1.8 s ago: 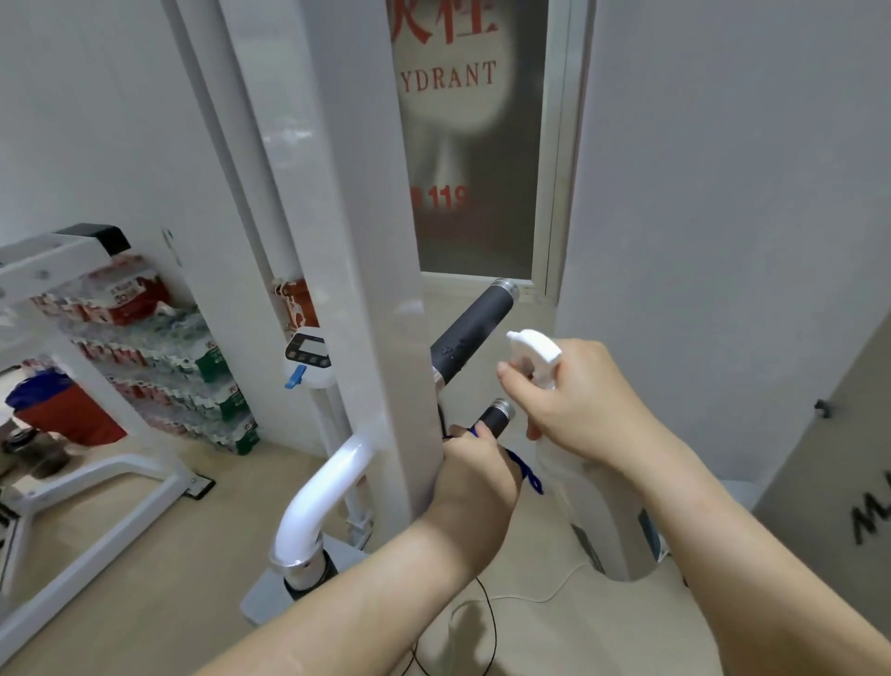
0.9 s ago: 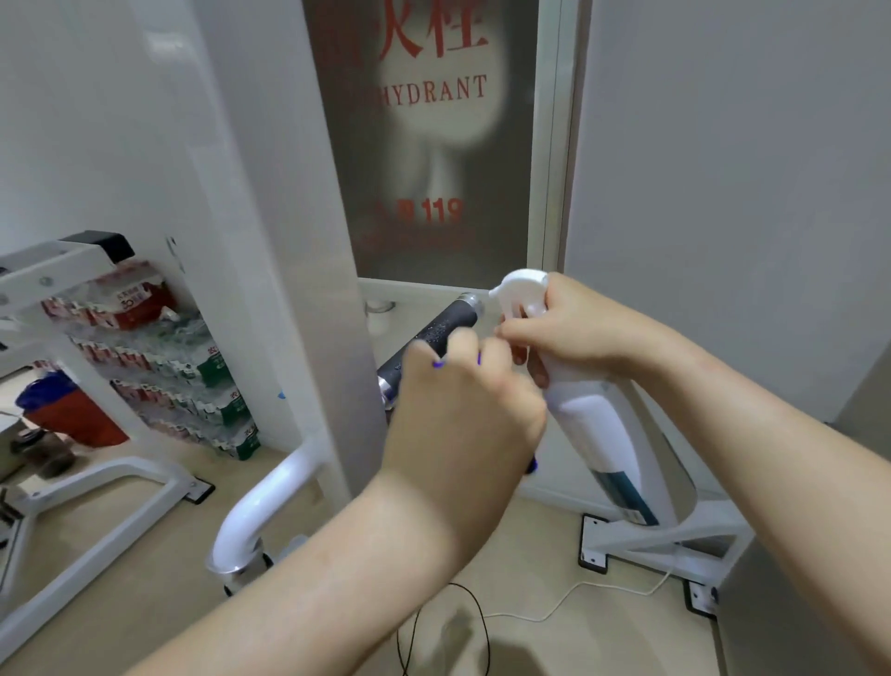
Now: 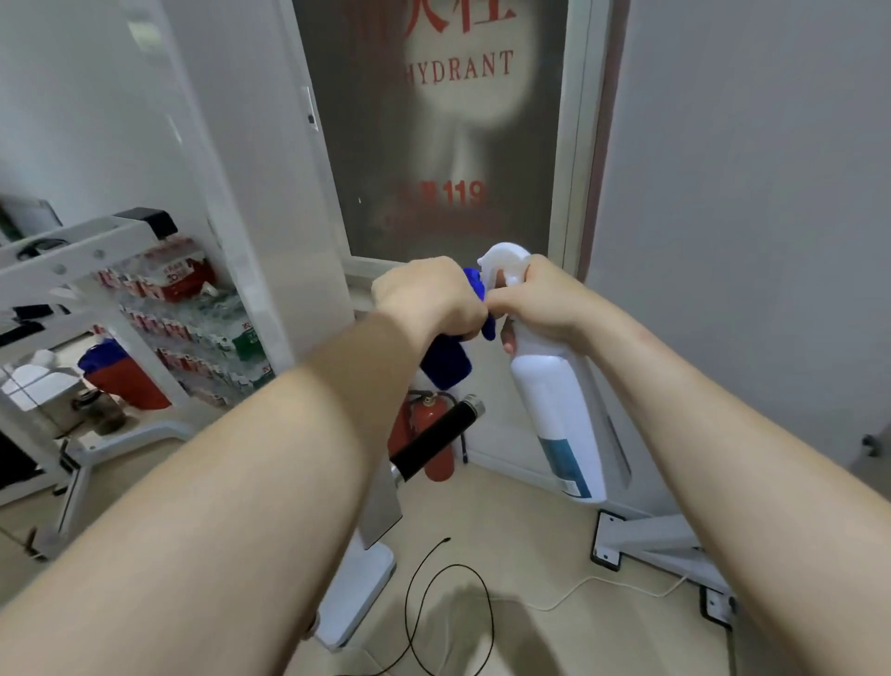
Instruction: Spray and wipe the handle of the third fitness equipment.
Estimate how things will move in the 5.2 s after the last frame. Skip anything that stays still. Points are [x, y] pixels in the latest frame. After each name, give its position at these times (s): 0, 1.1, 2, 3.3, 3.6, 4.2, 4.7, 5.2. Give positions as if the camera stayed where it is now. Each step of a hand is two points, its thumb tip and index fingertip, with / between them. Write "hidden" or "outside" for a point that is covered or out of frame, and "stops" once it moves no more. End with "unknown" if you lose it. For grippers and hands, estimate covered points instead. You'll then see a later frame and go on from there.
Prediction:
white spray bottle: [553, 397] [562, 430] [536, 393] [533, 380] [527, 402] [606, 535] [573, 567] [566, 577]
blue towel: [450, 351] [399, 321] [449, 403] [459, 317] [470, 337] [482, 472] [487, 533] [492, 447]
left hand: [463, 330]/[461, 325] [471, 317]/[462, 282] [452, 244]/[441, 268] [413, 319]/[418, 312] [438, 297]/[433, 276] [440, 438]/[447, 418] [436, 525]/[463, 513] [452, 462]/[460, 406]
right hand: [496, 317]/[492, 321] [513, 344]/[506, 350] [479, 263]/[484, 278] [467, 277]/[457, 274] [464, 288]/[459, 296] [510, 410]/[530, 435] [484, 448]/[515, 477] [507, 446]/[521, 469]

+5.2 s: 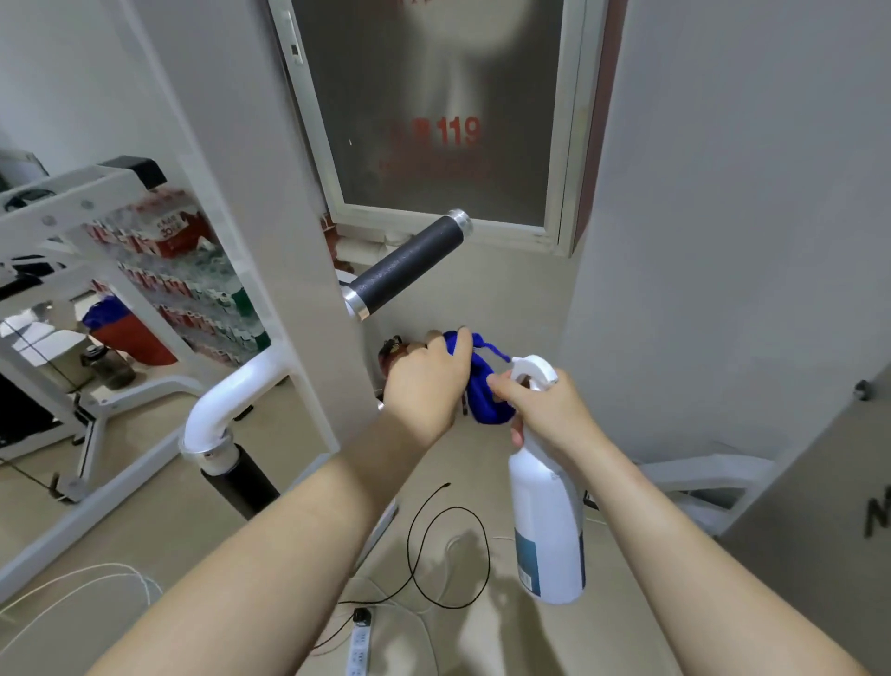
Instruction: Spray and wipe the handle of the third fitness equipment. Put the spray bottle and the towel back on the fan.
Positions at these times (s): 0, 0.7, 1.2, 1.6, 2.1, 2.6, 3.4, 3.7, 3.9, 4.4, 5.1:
white spray bottle: [546, 502] [414, 594] outside outside outside outside outside outside outside hidden hidden
blue towel: [480, 386] [336, 640] [294, 596] outside outside outside outside outside outside outside [4, 650]
left hand: [440, 400]/[449, 346] [326, 555]/[338, 551] [293, 549]/[286, 547] outside outside outside outside outside outside outside [0, 660]/[27, 626]
right hand: [493, 381]/[505, 403] [380, 447]/[384, 463] [312, 547]/[332, 572] outside outside outside outside outside outside [5, 653]/[32, 655] [3, 652]/[3, 630]

